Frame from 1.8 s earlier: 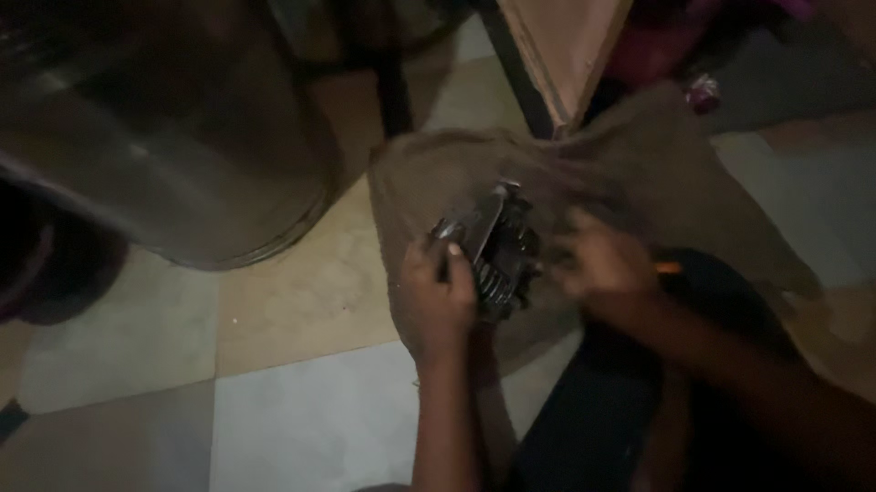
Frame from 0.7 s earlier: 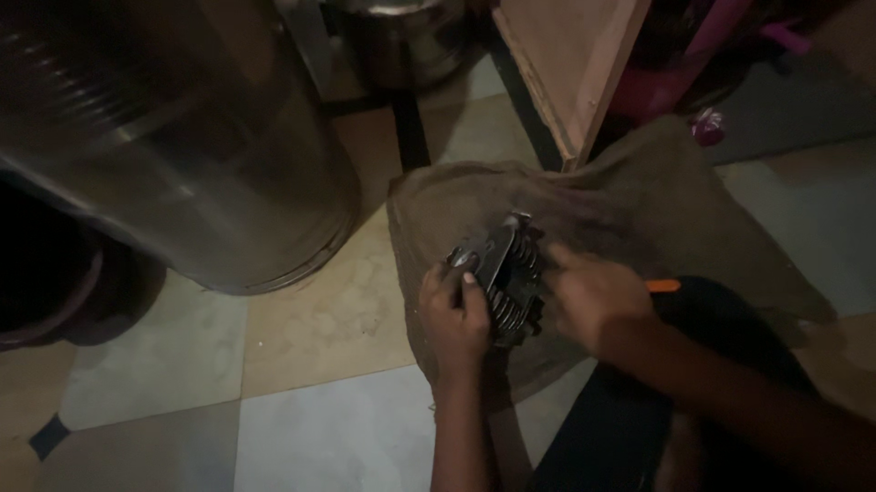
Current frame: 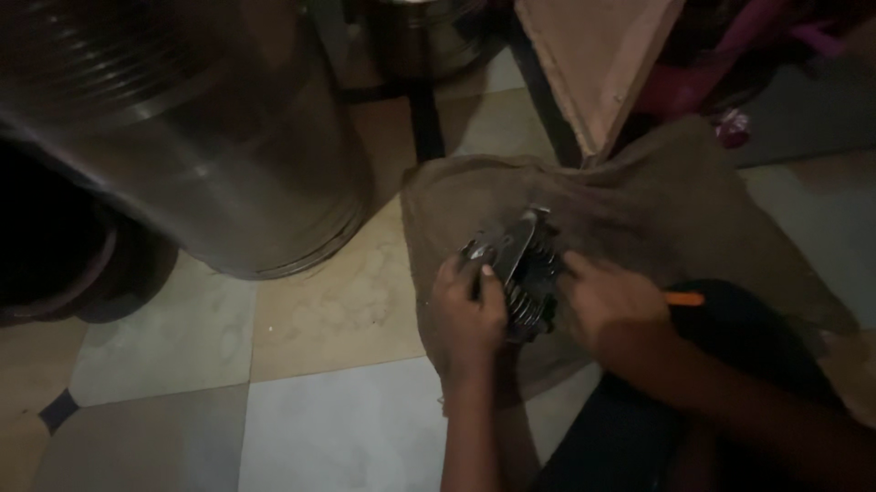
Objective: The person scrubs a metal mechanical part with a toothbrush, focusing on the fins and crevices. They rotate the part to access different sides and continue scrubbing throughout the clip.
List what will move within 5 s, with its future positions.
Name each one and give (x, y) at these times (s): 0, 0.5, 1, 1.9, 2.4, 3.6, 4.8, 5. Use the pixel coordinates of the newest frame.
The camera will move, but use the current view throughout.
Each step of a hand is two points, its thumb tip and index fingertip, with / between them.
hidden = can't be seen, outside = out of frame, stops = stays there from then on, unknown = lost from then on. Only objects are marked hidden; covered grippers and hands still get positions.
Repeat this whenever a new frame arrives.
orange-handled toothbrush: (677, 298) (673, 304) (666, 302) (666, 312) (665, 317) (666, 310) (675, 283) (669, 269)
right hand: (573, 314)/(565, 282) (575, 319)/(577, 298) (577, 342)/(596, 321) (567, 317)/(572, 301) (568, 319)/(579, 306) (560, 300)/(572, 293) (556, 288)/(564, 271) (563, 292)/(579, 275)

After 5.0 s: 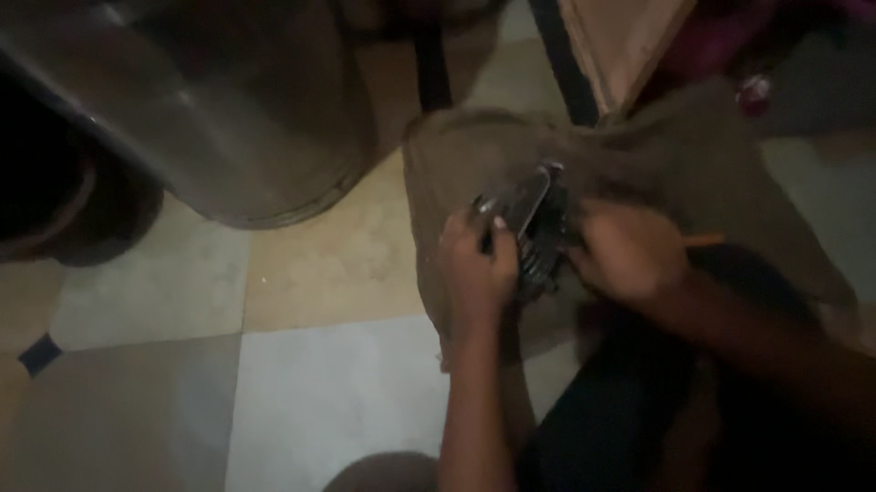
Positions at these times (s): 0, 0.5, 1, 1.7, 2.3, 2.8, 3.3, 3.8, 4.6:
orange-handled toothbrush: (695, 241) (681, 232) (685, 235) (694, 243) (707, 234) (574, 256) (566, 252) (568, 249) (701, 240)
right hand: (580, 260)/(597, 243) (583, 246)/(589, 250) (582, 252)/(593, 258) (586, 251)/(595, 247) (588, 266)/(584, 249) (593, 282)/(602, 282) (589, 285)/(597, 290) (598, 293)/(612, 292) (597, 259)/(552, 249)

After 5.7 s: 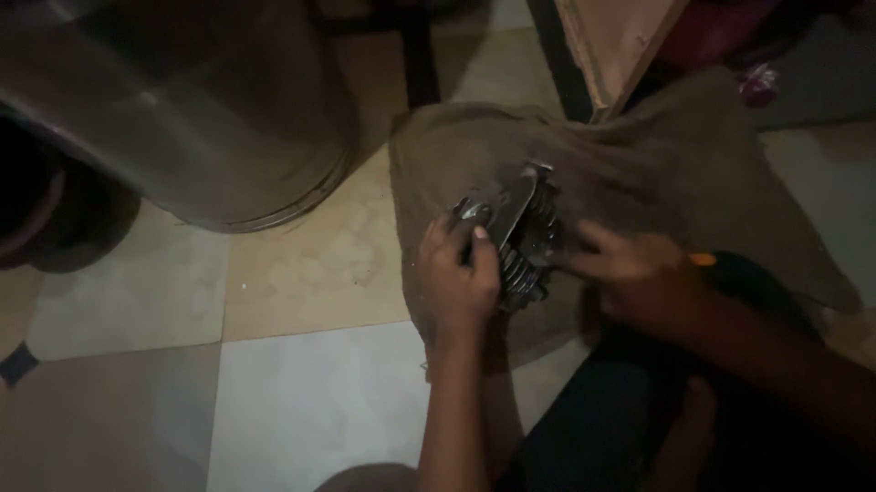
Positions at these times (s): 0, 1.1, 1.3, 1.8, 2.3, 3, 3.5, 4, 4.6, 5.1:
orange-handled toothbrush: (697, 258) (556, 271) (556, 271) (554, 269) (571, 266) (671, 244) (664, 246) (664, 242) (669, 246) (662, 245)
right hand: (605, 288)/(559, 260) (579, 322)/(583, 317) (575, 324)/(576, 312) (569, 303)/(565, 289) (583, 283)/(576, 277) (551, 264)/(561, 255) (547, 262)/(554, 244) (541, 261)/(552, 256) (550, 262)/(557, 253) (540, 261)/(554, 256)

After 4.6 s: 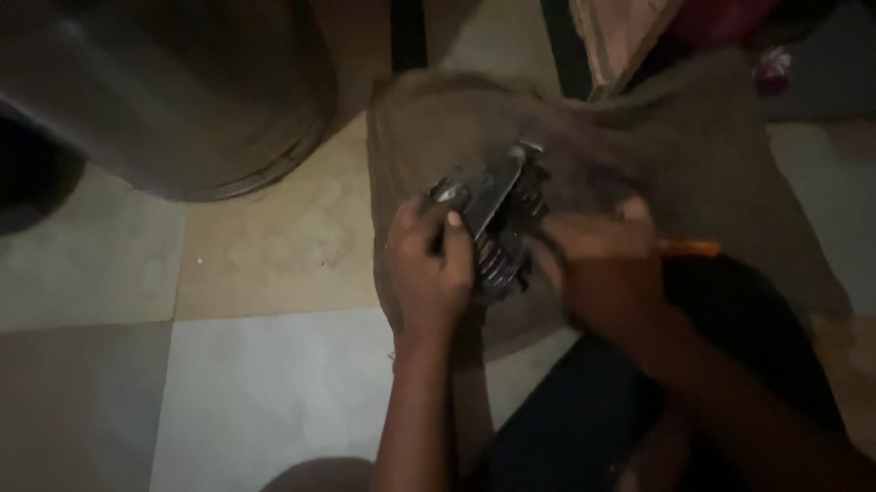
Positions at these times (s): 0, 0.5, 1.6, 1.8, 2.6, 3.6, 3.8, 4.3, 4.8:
orange-handled toothbrush: (672, 247) (664, 246) (651, 255) (656, 264) (663, 261) (664, 259) (662, 262) (657, 262) (652, 276)
right hand: (536, 255)/(545, 245) (525, 254)/(541, 249) (522, 255)/(540, 259) (517, 255)/(536, 259) (527, 249)/(534, 241) (529, 258)/(538, 245) (526, 253)/(536, 253) (526, 263)/(534, 242) (520, 264)/(535, 262)

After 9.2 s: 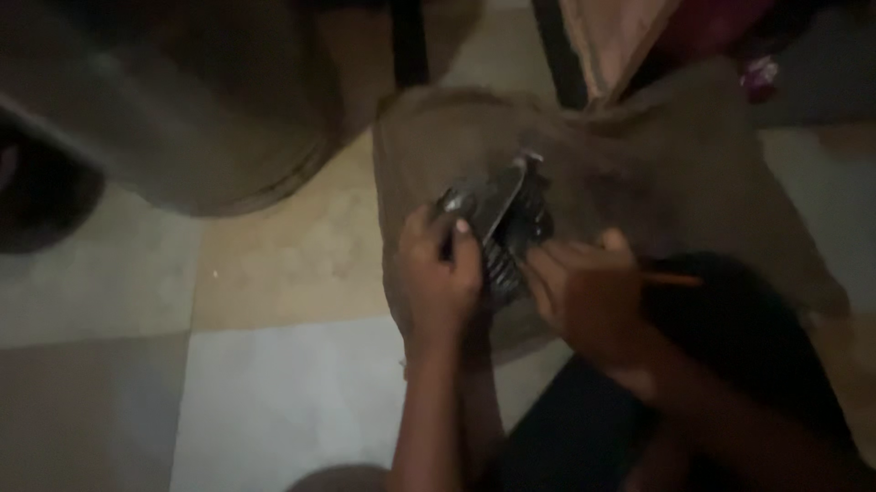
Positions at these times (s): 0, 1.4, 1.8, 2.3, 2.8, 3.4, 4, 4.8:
finned metal cylinder head: (498, 227) (493, 229) (491, 234) (493, 232) (492, 237) (492, 228) (497, 233) (491, 246)
orange-handled toothbrush: (657, 277) (647, 269) (646, 287) (649, 281) (647, 285) (648, 274) (650, 196) hidden
left hand: (461, 228)/(453, 213) (459, 231)/(459, 216) (460, 230)/(456, 208) (456, 228)/(452, 208) (457, 235)/(456, 218) (456, 233)/(452, 214) (459, 233)/(459, 214) (435, 252)/(398, 223)
right hand: (525, 264)/(531, 260) (534, 266)/(530, 256) (525, 269)/(532, 265) (525, 268)/(531, 264) (530, 272)/(533, 264) (532, 282)/(533, 267) (646, 203)/(670, 180) (516, 162)/(526, 160)

